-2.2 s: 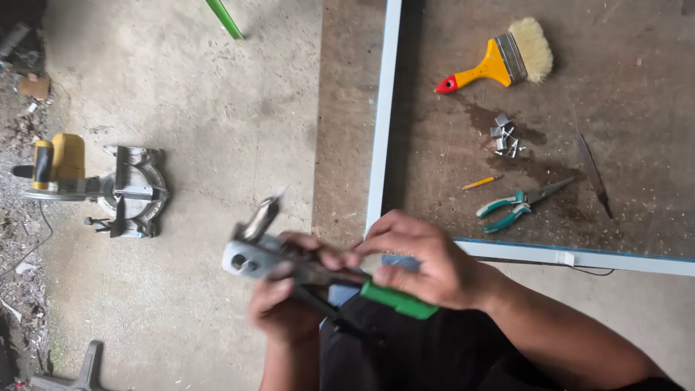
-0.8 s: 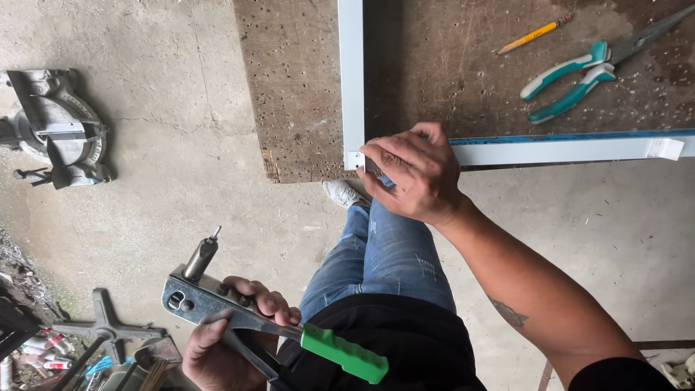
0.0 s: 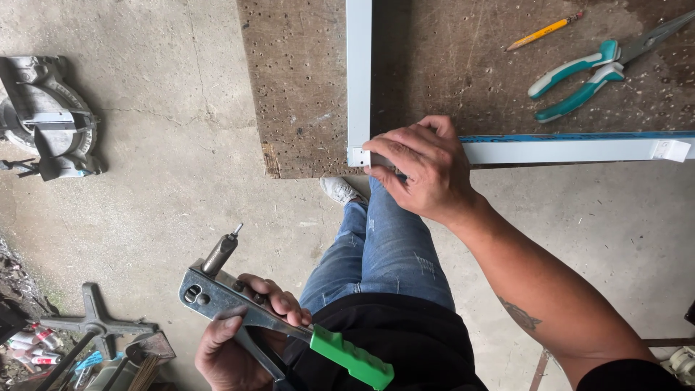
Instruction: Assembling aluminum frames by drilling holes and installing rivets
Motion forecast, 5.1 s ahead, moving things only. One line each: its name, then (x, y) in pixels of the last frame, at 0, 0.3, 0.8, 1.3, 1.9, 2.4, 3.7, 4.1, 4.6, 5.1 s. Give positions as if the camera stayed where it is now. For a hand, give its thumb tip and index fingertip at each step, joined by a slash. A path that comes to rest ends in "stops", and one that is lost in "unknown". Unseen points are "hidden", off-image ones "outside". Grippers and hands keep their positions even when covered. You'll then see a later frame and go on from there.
right hand: (366, 161)/(365, 148) (367, 160)/(366, 149) (368, 162)/(370, 150) (368, 163)/(368, 150) (383, 148)/(355, 145) (389, 143)/(365, 153) (383, 165)/(368, 127) (379, 168)/(366, 126) (369, 158)/(368, 145) (361, 165)/(368, 149)

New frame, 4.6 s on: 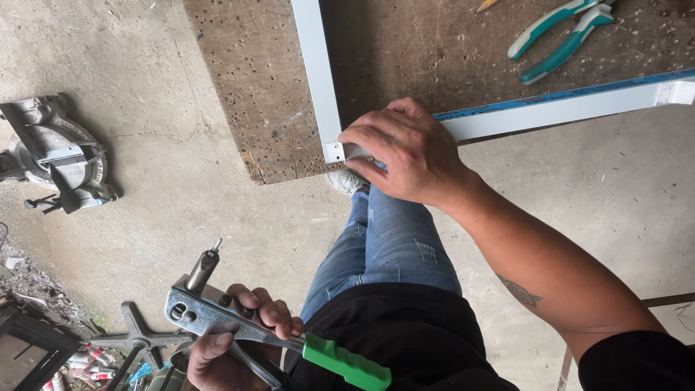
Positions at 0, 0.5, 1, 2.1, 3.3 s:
right hand: (348, 153)/(343, 140) (341, 161)/(344, 145) (347, 147)/(340, 149) (340, 173)/(335, 128) (338, 157)/(342, 144)

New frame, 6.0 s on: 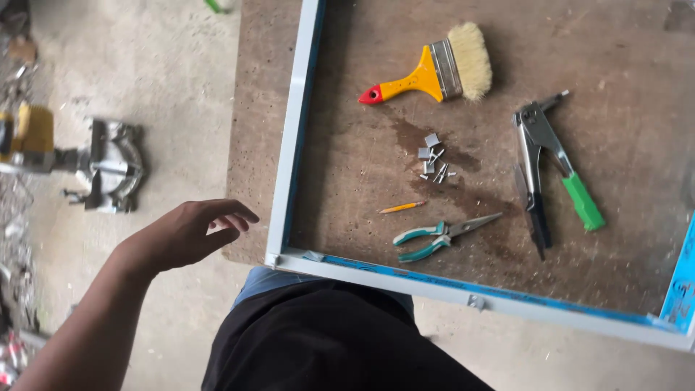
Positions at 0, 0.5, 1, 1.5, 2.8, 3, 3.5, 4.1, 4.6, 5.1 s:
dark teal corded electric drill: hidden hidden hidden (184, 369) (185, 357) (184, 355) (185, 352) (183, 344) (186, 339) (183, 333)
left hand: (238, 237)/(254, 225) (257, 253)/(274, 242) (260, 256)/(268, 257) (261, 247)/(256, 258) (258, 246)/(257, 256) (259, 245)/(256, 255) (259, 245)/(259, 256) (256, 248)/(261, 256) stops

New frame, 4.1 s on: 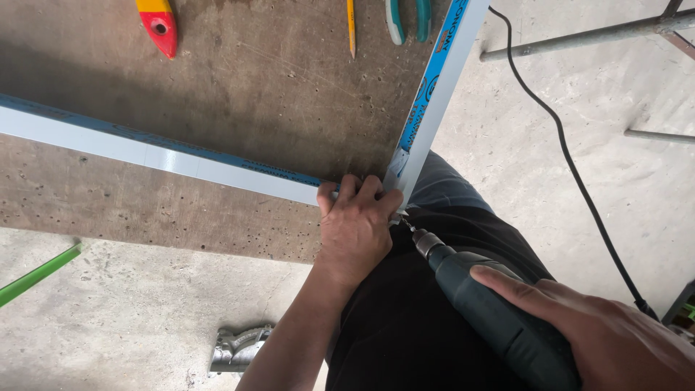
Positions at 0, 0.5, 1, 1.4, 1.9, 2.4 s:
dark teal corded electric drill: (497, 311) (492, 308) (478, 308) (466, 308) (470, 307) (515, 305)
right hand: outside/(476, 261) outside/(472, 259) outside/(455, 257) (475, 382)/(435, 270) (478, 381)/(436, 267) (553, 366)/(486, 269)

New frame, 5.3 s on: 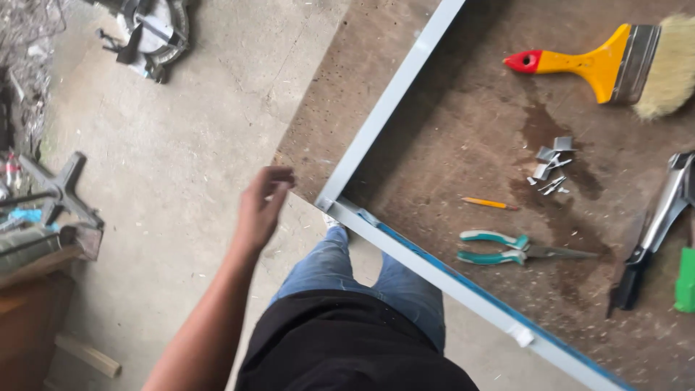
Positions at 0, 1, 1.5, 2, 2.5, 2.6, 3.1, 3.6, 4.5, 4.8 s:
left hand: (284, 184)/(288, 168) (300, 149)/(299, 140) (298, 147)/(302, 135) stops

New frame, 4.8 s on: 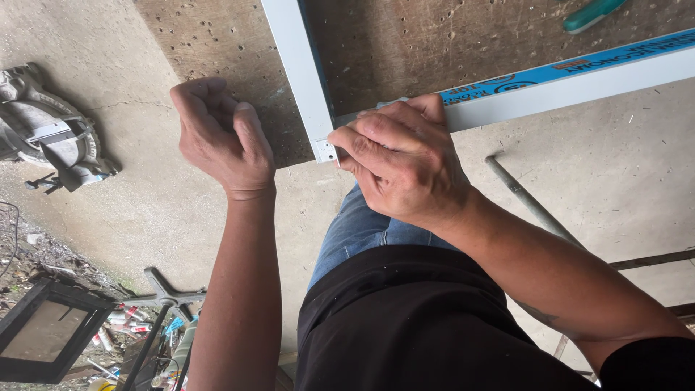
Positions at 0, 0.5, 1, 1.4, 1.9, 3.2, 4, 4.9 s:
hand rivet gun with green and black handles: hidden hidden outside outside (269, 336) (320, 301) (333, 276) (345, 261)
left hand: (236, 116)/(224, 93) (236, 118)/(224, 98) (177, 126)/(152, 102) (135, 221)/(87, 183) outside/(371, 136) (291, 292)/(346, 286) (325, 260)/(348, 275) (332, 240)/(357, 256)
right hand: (341, 138)/(331, 142) (389, 162)/(409, 78) outside outside outside/(399, 267) (338, 162)/(339, 140) (343, 163)/(342, 141) (347, 162)/(340, 136)

